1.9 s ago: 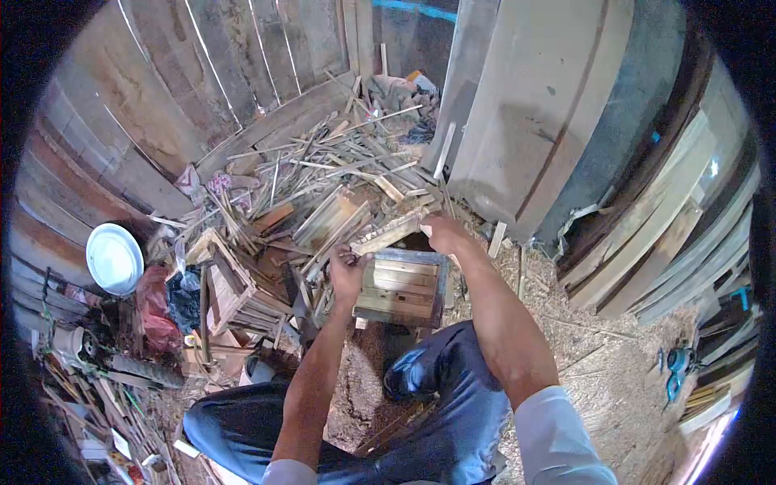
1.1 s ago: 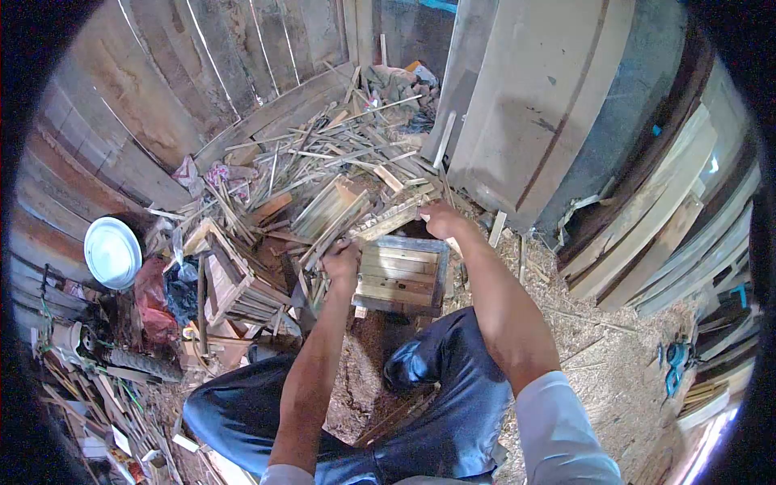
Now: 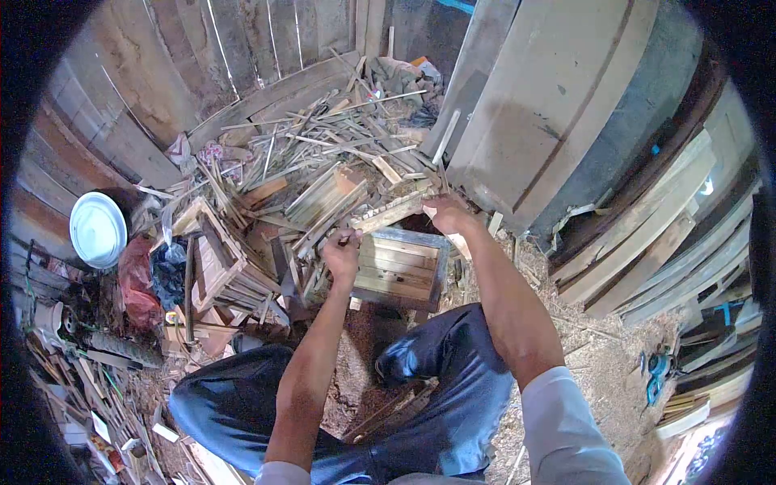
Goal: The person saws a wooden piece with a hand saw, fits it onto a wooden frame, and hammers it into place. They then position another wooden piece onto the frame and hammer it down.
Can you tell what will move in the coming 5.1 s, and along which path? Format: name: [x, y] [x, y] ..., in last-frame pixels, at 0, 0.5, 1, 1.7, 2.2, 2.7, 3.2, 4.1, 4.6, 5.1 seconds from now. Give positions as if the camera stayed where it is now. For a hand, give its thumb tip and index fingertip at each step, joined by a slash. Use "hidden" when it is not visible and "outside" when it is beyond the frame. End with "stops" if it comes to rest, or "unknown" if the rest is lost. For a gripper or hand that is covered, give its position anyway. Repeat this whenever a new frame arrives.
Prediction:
left hand: [358, 230]/[355, 233] [358, 230]/[356, 233] [359, 232]/[350, 227] [361, 232]/[354, 226] [361, 232]/[351, 226] [362, 235]/[352, 228] [361, 236]/[350, 232] [361, 239]/[351, 229] [270, 257]/[266, 247] [233, 297]/[232, 291]
right hand: [439, 216]/[422, 200] [443, 217]/[421, 200] [444, 219]/[423, 200] [442, 215]/[422, 200] [444, 217]/[420, 202] [446, 219]/[421, 200] [445, 218]/[421, 200] [443, 212]/[422, 193] [347, 175]/[331, 160] [260, 277]/[253, 271]

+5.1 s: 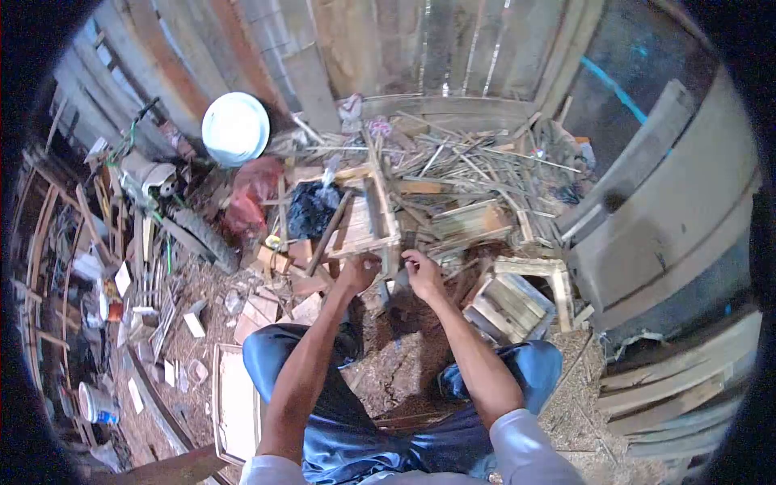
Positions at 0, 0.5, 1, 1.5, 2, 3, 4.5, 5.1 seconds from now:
wooden-handled hammer: [329, 232] [332, 227] [361, 216] [372, 224] [410, 218] [555, 260] [425, 231] [423, 232]
short wooden strip: [525, 267] [525, 267] [525, 267] [525, 267] [525, 267] [518, 267] [388, 240] [391, 238]
left hand: [379, 264]/[378, 258] [320, 251]/[311, 248] [323, 202]/[324, 201] [331, 195]/[333, 194] [318, 167]/[317, 170] [498, 255]/[491, 256] [372, 226]/[369, 224] [381, 224]/[380, 224]
right hand: [409, 261]/[405, 253] [359, 233]/[355, 230] [359, 229]/[362, 216] [369, 229]/[377, 213] [397, 217]/[411, 215] [548, 277]/[556, 269] [408, 235]/[412, 231] [403, 229]/[406, 224]

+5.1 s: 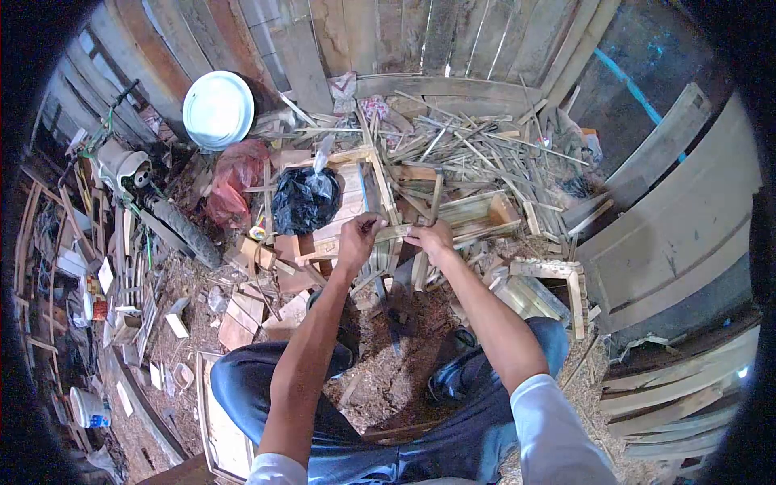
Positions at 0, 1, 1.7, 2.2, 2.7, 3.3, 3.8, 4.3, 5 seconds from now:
wooden-handled hammer: [429, 227] [427, 221] [425, 222] [426, 221] [427, 222] [429, 222] [429, 223] [436, 221] [426, 249]
short wooden strip: [392, 233] [392, 234] [389, 233] [389, 233] [391, 234] [388, 235] [384, 236] stops
right hand: [408, 223]/[410, 217] [406, 226]/[410, 218] [410, 225]/[416, 215] [406, 225]/[415, 215] [408, 229]/[412, 219] [406, 227]/[413, 222] [409, 225]/[416, 223] [427, 210]/[435, 215] [413, 243]/[423, 234]

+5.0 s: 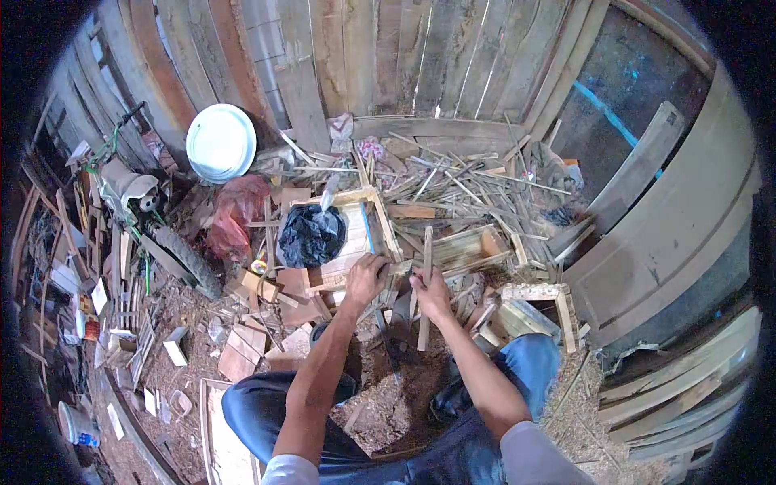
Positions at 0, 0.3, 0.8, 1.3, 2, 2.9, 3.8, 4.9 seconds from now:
wooden-handled hammer: [427, 280] [422, 282] [421, 286] [425, 309] [418, 294] [420, 300] [418, 301] [413, 291]
short wooden strip: [386, 270] [386, 269] [383, 269] [375, 274] [372, 274] [371, 275] [370, 276] [365, 277]
right hand: [414, 275]/[423, 267] [408, 275]/[416, 268] [414, 282]/[417, 270] [415, 305]/[424, 296] [414, 300]/[423, 290] stops

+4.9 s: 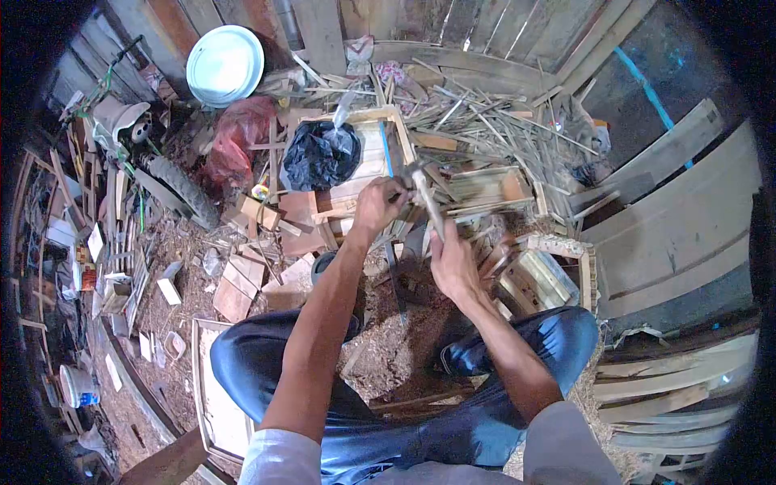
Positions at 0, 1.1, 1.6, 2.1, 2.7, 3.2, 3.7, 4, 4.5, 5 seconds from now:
wooden-handled hammer: [439, 226] [441, 229] [442, 233] [454, 218] [438, 214] [442, 211] [444, 211] [444, 211] [438, 215] [436, 230]
short wooden strip: [383, 204] [385, 203] [385, 203] [394, 200] stops
left hand: [407, 193]/[402, 191] [409, 192]/[403, 189] [410, 192]/[403, 190] [409, 193]/[404, 187] [354, 151]/[352, 147] [343, 130]/[340, 135] [342, 127]/[334, 137] [338, 122]/[333, 124] [380, 184]/[381, 180] [384, 198]/[387, 193]
right hand: [435, 236]/[447, 227] [440, 237]/[447, 231] [441, 238]/[448, 232] [449, 224]/[458, 219] [434, 220]/[444, 219] [437, 217]/[445, 215] [440, 216]/[448, 216] [440, 215]/[449, 216] [434, 221]/[443, 219] [435, 235]/[444, 233]

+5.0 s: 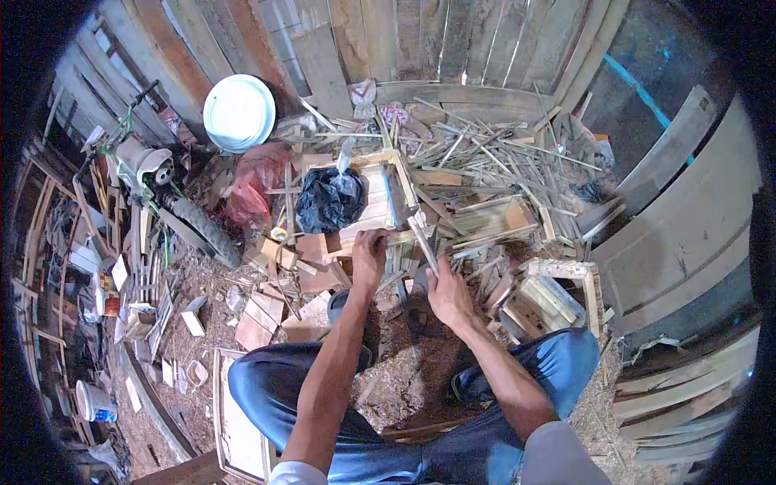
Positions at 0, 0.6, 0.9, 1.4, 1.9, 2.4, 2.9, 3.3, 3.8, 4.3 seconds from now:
wooden-handled hammer: [433, 264] [421, 270] [419, 269] [413, 261] [412, 258] [415, 266] [415, 268] [413, 260] [416, 267] [417, 269]
right hand: [431, 269]/[440, 267] [419, 277]/[428, 271] [417, 275]/[428, 267] [415, 273]/[424, 266] [412, 272]/[422, 264] [416, 273]/[423, 266] [416, 275]/[425, 268] [415, 271]/[423, 263] [416, 274]/[424, 258] [416, 275]/[425, 267]

